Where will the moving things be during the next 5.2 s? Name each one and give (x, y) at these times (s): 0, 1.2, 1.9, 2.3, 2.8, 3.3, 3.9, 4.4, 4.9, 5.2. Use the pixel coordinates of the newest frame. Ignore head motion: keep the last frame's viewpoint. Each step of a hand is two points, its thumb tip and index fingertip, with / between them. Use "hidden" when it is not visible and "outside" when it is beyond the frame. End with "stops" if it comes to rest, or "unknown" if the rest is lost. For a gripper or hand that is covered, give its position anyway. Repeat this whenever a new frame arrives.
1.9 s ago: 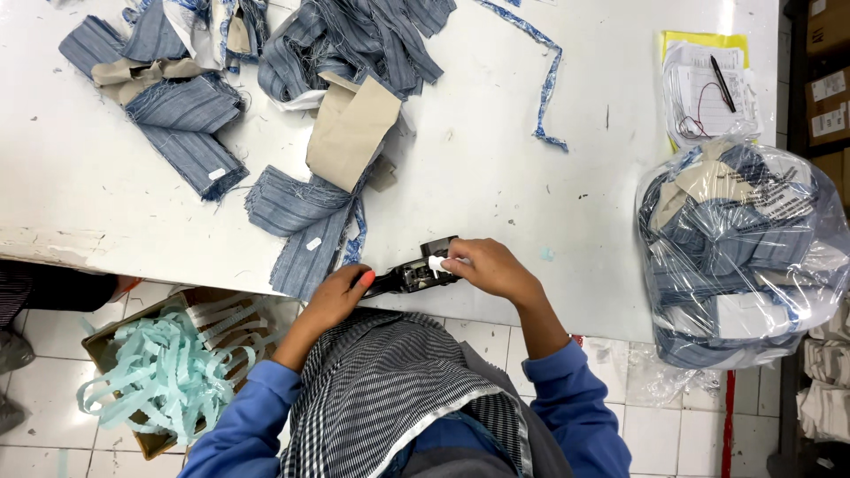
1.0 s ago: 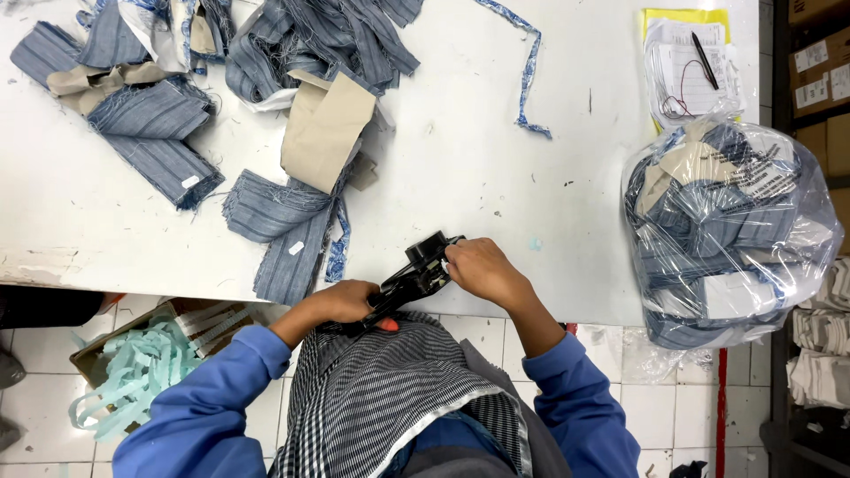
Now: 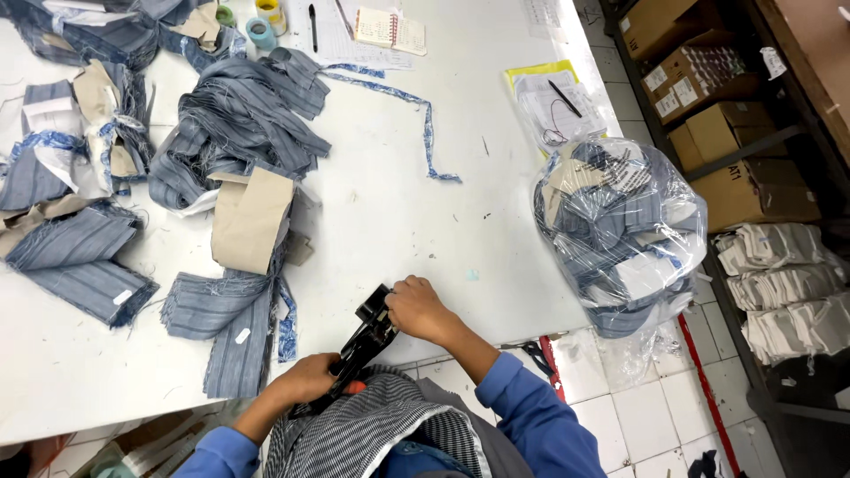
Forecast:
black label gun: (368, 339) (373, 341) (375, 340) (375, 335) (380, 313) stops
white sticker label scrap: hidden hidden hidden hidden hidden (387, 296) (385, 297) (381, 301) (390, 301) (434, 295)
left hand: (368, 394)/(350, 386) (360, 396)/(349, 382) (373, 405)/(353, 393) (374, 399)/(353, 392) (390, 376)/(367, 365) stops
right hand: (398, 322)/(403, 326) (393, 335)/(398, 303) (390, 342)/(401, 306) (392, 326)/(395, 288) (418, 302)/(422, 287) (396, 294)/(401, 290) (395, 294)/(400, 296) (389, 303)/(395, 304) (395, 308)/(400, 309) (382, 314)/(386, 315)

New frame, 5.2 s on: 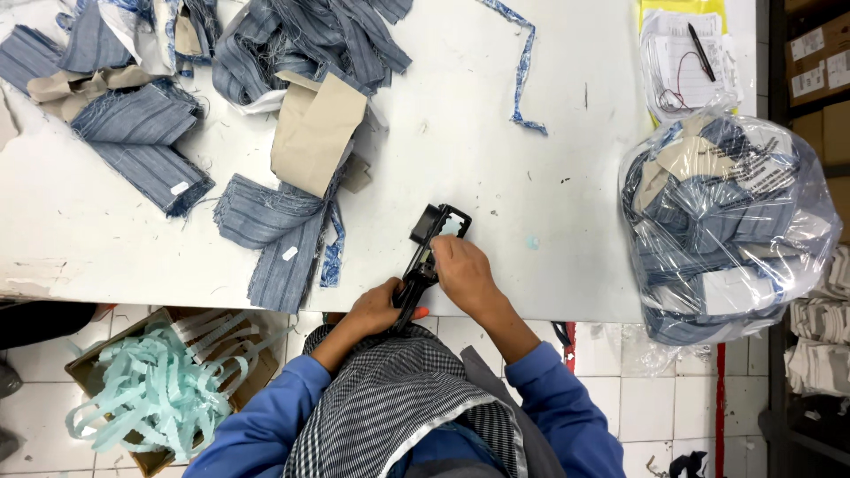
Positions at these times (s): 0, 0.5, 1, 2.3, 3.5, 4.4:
black label gun: (426, 258) (435, 253) (438, 249) (400, 247) (328, 268) (354, 282)
white sticker label scrap: (496, 251) (564, 257) (543, 244) hidden hidden hidden
stack of striped denim pieces: (276, 235) (276, 235) (276, 235) (276, 235) (252, 229) (270, 230)
left hand: (432, 318)/(407, 303) (417, 292)/(418, 273) (439, 292)/(436, 269) (396, 256)/(378, 235) (237, 269)/(230, 261) (274, 304)/(262, 291)
right hand: (436, 258)/(440, 260) (565, 264)/(573, 261) (534, 250)/(538, 248) (426, 269)/(444, 241) (345, 334)/(354, 311) (378, 342)/(386, 303)

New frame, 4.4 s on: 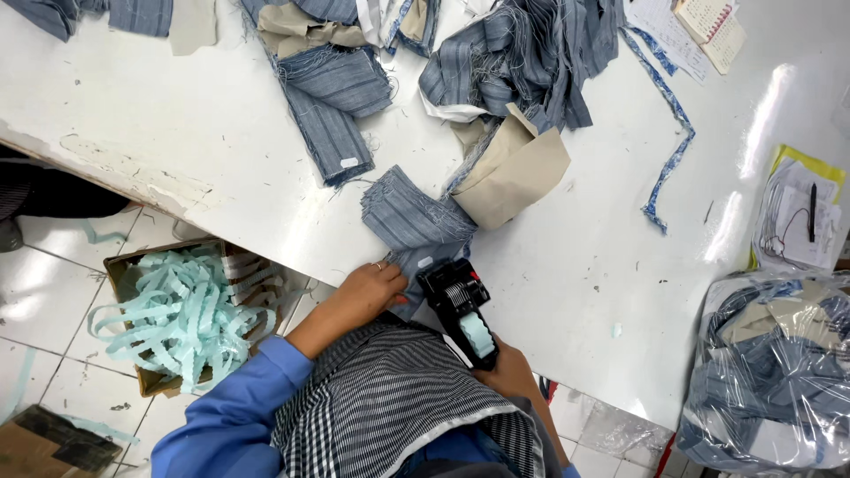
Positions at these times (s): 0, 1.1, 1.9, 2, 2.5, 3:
black label gun: (460, 305) (476, 294) (476, 299) (465, 302) (450, 287) (487, 321)
left hand: (406, 310)/(400, 294) (398, 254)/(383, 252) (405, 263)/(387, 259) (399, 248)/(379, 237) (403, 271)/(388, 259) (407, 295)/(396, 293)
right hand: (470, 374)/(483, 337) (468, 368)/(478, 364) (494, 366)/(495, 346) (462, 367)/(479, 335) (452, 364)/(469, 324) (483, 385)/(484, 379)

